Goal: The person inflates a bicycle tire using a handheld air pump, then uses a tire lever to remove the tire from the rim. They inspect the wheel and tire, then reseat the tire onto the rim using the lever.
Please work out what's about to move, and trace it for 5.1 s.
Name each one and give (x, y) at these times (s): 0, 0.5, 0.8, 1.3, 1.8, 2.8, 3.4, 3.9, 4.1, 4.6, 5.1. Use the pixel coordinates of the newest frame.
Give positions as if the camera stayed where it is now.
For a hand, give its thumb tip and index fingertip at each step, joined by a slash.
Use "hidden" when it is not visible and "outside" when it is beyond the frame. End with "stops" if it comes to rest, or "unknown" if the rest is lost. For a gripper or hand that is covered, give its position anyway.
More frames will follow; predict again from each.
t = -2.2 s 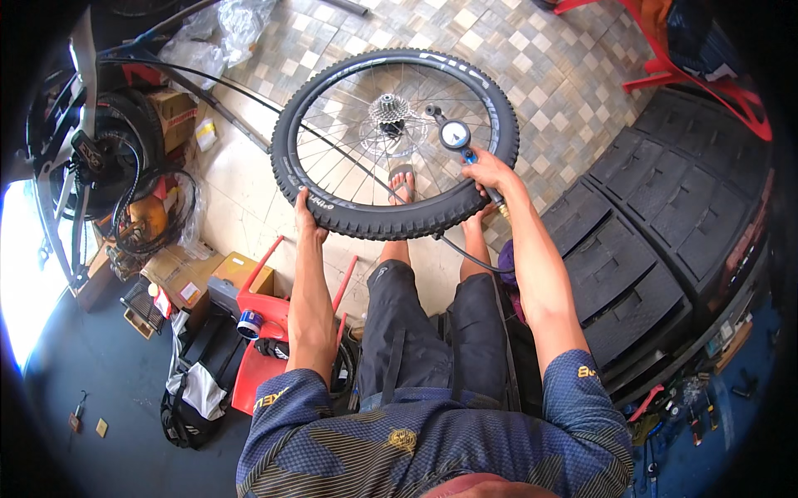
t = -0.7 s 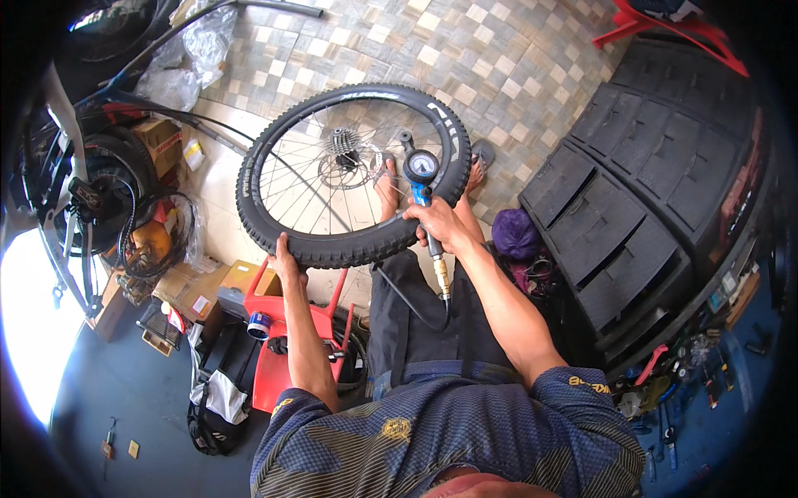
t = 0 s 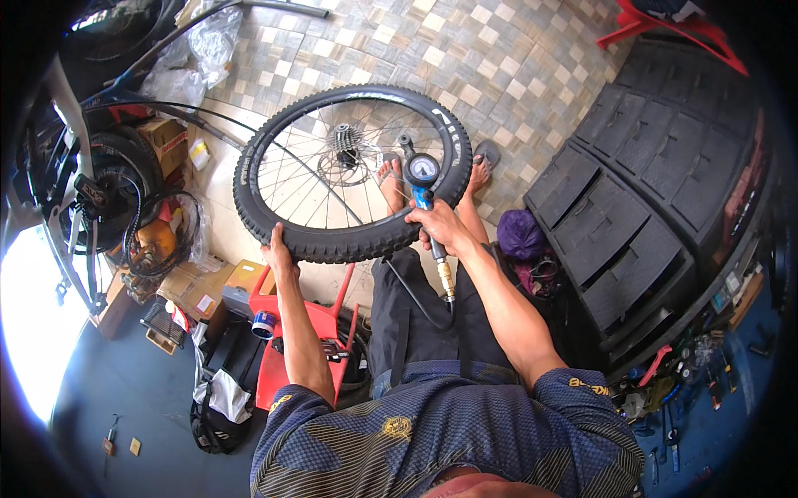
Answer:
bicycle wheel with knobby black tire: (353, 169) (316, 146) (305, 145) (308, 154) (305, 154) (308, 151) (308, 144) (315, 141) (315, 148) (313, 165) (310, 159)
blue tire inflator with gauge and hose: (423, 190) (469, 185) (440, 209) (507, 228) (454, 178) (507, 187) (483, 114) (537, 170) (539, 227) (541, 276) (494, 184)
left hand: (277, 223)/(271, 231) (277, 180)/(238, 171) (268, 175)/(237, 162) (259, 176)/(235, 175) (257, 190)/(236, 187) (255, 179)/(229, 172) (258, 176)/(230, 163) (262, 169)/(235, 154) (261, 179)/(232, 165) (263, 203)/(237, 195) (264, 202)/(238, 195)
right hand: (411, 214)/(411, 211) (443, 206)/(442, 188) (416, 223)/(405, 201) (473, 240)/(468, 209) (424, 205)/(420, 178) (470, 206)/(470, 180) (446, 135)/(448, 118) (504, 185)/(506, 170) (502, 235)/(505, 213) (504, 284)/(513, 264) (454, 212)/(462, 189)

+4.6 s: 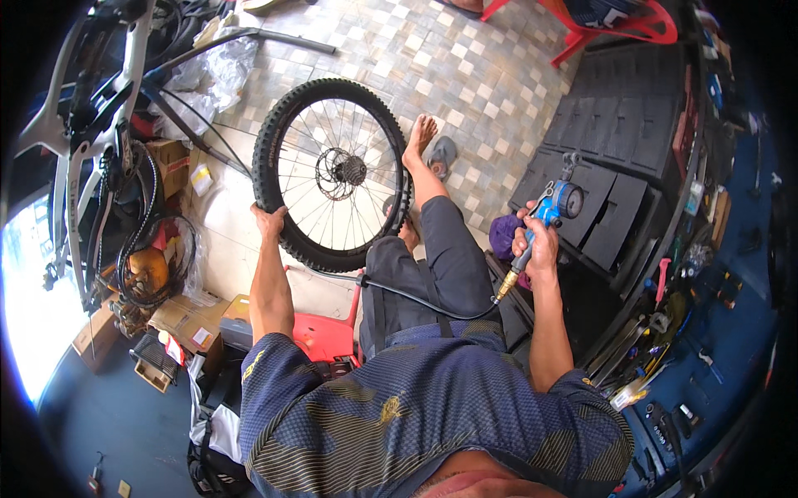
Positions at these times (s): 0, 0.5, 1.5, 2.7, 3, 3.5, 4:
bicycle wheel with knobby black tire: (333, 173) (329, 169) (332, 174) (336, 177) (351, 183) (391, 134) (406, 82)
blue tire inflator with gauge and hose: (552, 205) (510, 131) (531, 156) (551, 189) (553, 188) (592, 165) (615, 161)
left hand: (285, 207)/(256, 201) (284, 208)/(256, 203) (287, 211)/(258, 208) (267, 198)/(252, 206) (267, 207)/(257, 221) (344, 149)/(310, 133) (359, 102)/(337, 84)
right hand: (528, 217)/(529, 205) (488, 152)/(487, 142) (509, 173)/(507, 161) (528, 209)/(527, 193) (530, 207)/(527, 190) (573, 181)/(567, 165) (597, 172)/(591, 157)

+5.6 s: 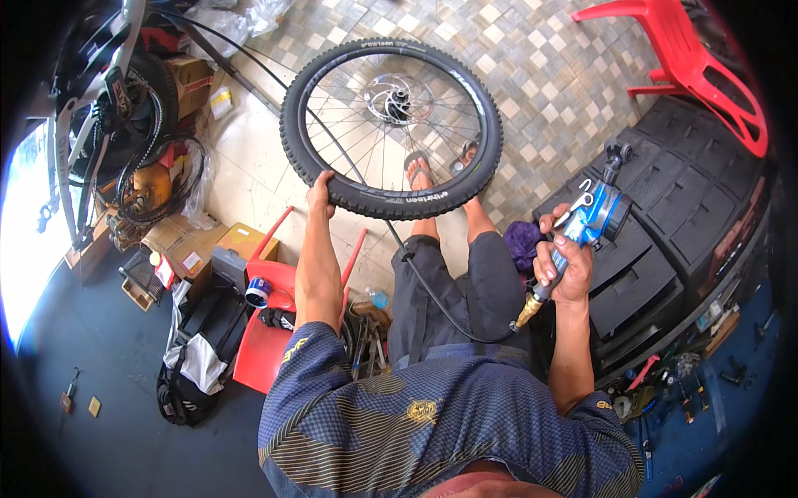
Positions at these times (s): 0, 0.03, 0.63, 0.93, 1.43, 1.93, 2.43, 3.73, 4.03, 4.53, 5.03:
bicycle wheel with knobby black tire: (391, 124) (392, 126) (390, 126) (390, 126) (389, 118) (393, 110) (383, 109) (404, 67) (399, 112) (390, 111) (395, 101)
blue tire inflator with gauge and hose: (591, 215) (591, 217) (584, 204) (575, 198) (571, 195) (578, 191) (589, 191) (608, 211) (606, 213) (601, 213) (601, 209)
left hand: (328, 170)/(331, 177) (328, 171)/(330, 178) (304, 176)/(321, 178) (312, 180)/(326, 181) (322, 174)/(321, 184) (294, 146)/(311, 156) (268, 134)/(290, 142) (387, 105)/(366, 104) (324, 77)/(327, 90) (269, 66)/(289, 76) (284, 58)/(314, 69)
right hand: (561, 237)/(557, 208) (561, 238)/(557, 209) (554, 224)/(551, 202) (551, 218)/(548, 199) (546, 214)/(542, 196) (550, 212)/(545, 190) (560, 211)/(556, 189) (577, 230)/(573, 202) (579, 232)/(575, 204) (573, 227)/(570, 204) (575, 225)/(570, 201)

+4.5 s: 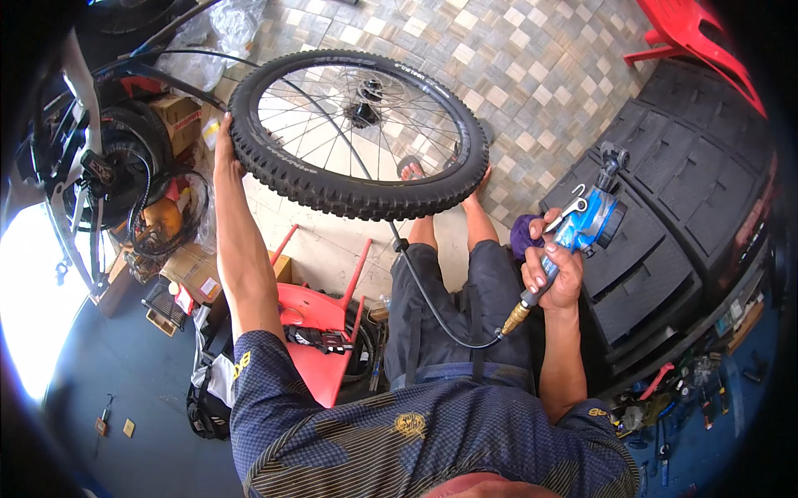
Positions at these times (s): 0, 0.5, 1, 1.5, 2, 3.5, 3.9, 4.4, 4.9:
bicycle wheel with knobby black tire: (359, 131) (355, 123) (357, 116) (396, 120) (424, 122) (418, 150) (351, 167) (325, 155) (272, 149)
blue tire inflator with gauge and hose: (586, 223) (584, 220) (584, 228) (576, 297) (583, 350) (475, 182) (364, 169) (205, 245) (150, 237)
left hand: (230, 112)/(253, 116) (234, 107)/(269, 108) (307, 88)/(315, 93) (398, 86)/(381, 73) (430, 70)/(416, 61) (445, 131)/(450, 114) (353, 203)/(373, 198) (222, 256)/(226, 260) (157, 241)/(159, 239)
right hand: (552, 245)/(548, 216) (552, 244)/(547, 213) (549, 257)/(543, 222) (536, 310)/(544, 281) (551, 348)/(565, 329) (436, 194)/(439, 164) (355, 181)/(362, 135) (334, 167)/(330, 124) (296, 179)/(277, 133)

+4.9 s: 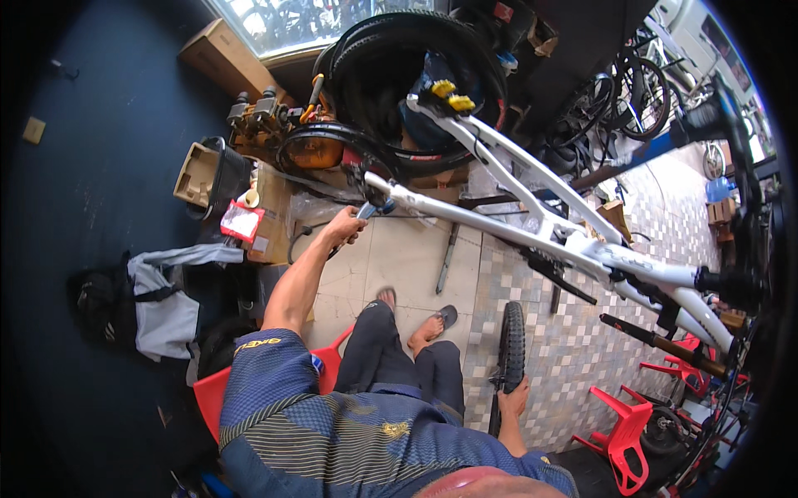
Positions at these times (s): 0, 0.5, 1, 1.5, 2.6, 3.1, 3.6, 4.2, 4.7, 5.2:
bicycle wheel with knobby black tire: (509, 367) (461, 314) (456, 325) (466, 339) (499, 412) (516, 440) (520, 443) (517, 440) (525, 435) (556, 425)
blue tire inflator with gauge and hose: (372, 208) (397, 126) (389, 106) (386, 122) hidden hidden hidden hidden hidden hidden
white bicycle frame: (586, 255) (586, 255) (586, 255) (586, 255) (626, 260) (602, 253) (623, 276) (630, 295) (656, 305) (707, 313)
left hand: (369, 222)/(365, 217) (400, 136)/(400, 141) (395, 116)/(393, 112) (365, 163)/(368, 145) (484, 246)/(459, 226) (472, 273)/(440, 255) (482, 306)/(459, 287) (500, 334)/(472, 317) (548, 340)/(538, 322) (732, 340)/(738, 330)
right hand: (499, 393)/(526, 375) (442, 365)/(473, 350) (447, 349)/(466, 350) (447, 366)/(482, 358) (499, 430)/(526, 429) (508, 456)/(535, 452) (508, 459)/(531, 455) (511, 453)/(535, 448) (517, 449)/(538, 447) (551, 437)/(567, 439)

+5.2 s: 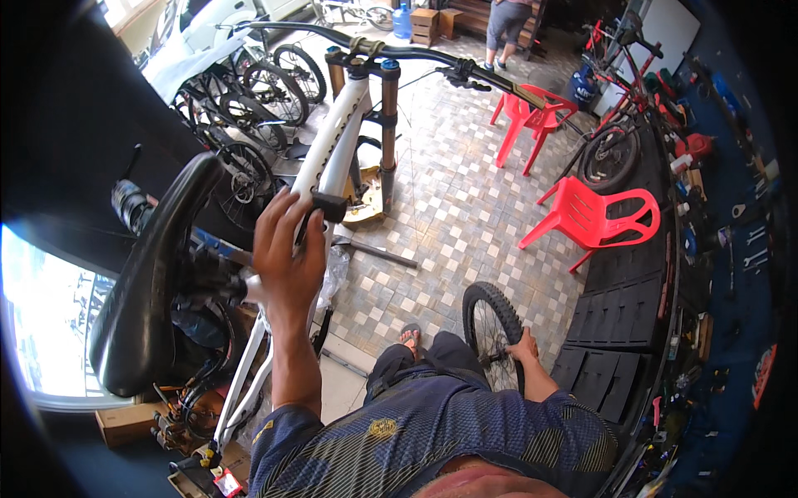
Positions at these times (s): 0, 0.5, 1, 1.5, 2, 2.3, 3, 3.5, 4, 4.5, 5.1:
bicycle wheel with knobby black tire: (494, 339) (498, 264) (484, 231) (471, 233) (471, 247) (469, 275) (466, 378) (467, 427) (442, 445) stops
white bicycle frame: (293, 243) (267, 284) (256, 282) (235, 281) (258, 265) (266, 274) (277, 314) (272, 322) stops
small yellow plastic brake spacer: (248, 469) (248, 469) (248, 469) (248, 469) (248, 469) (248, 469) (248, 469) (248, 469) hidden hidden (197, 445)
left hand: (308, 216)/(297, 202) (338, 132)/(309, 144) (317, 115)/(288, 132) (279, 109)/(252, 113) (291, 349)/(275, 358) (322, 429)/(300, 431) (349, 489)/(336, 485) outside (256, 422)/(235, 417) (250, 422)/(234, 416) (206, 438)/(200, 432)
right hand: (502, 350)/(522, 326) (508, 283)/(523, 259) (502, 238)/(507, 213) (496, 245)/(496, 219) (490, 257)/(487, 228) (495, 290)/(492, 259) (505, 394)/(498, 369) (489, 434)/(479, 413) (446, 459)/(435, 440) (441, 460)/(431, 441) (438, 459)/(429, 439)

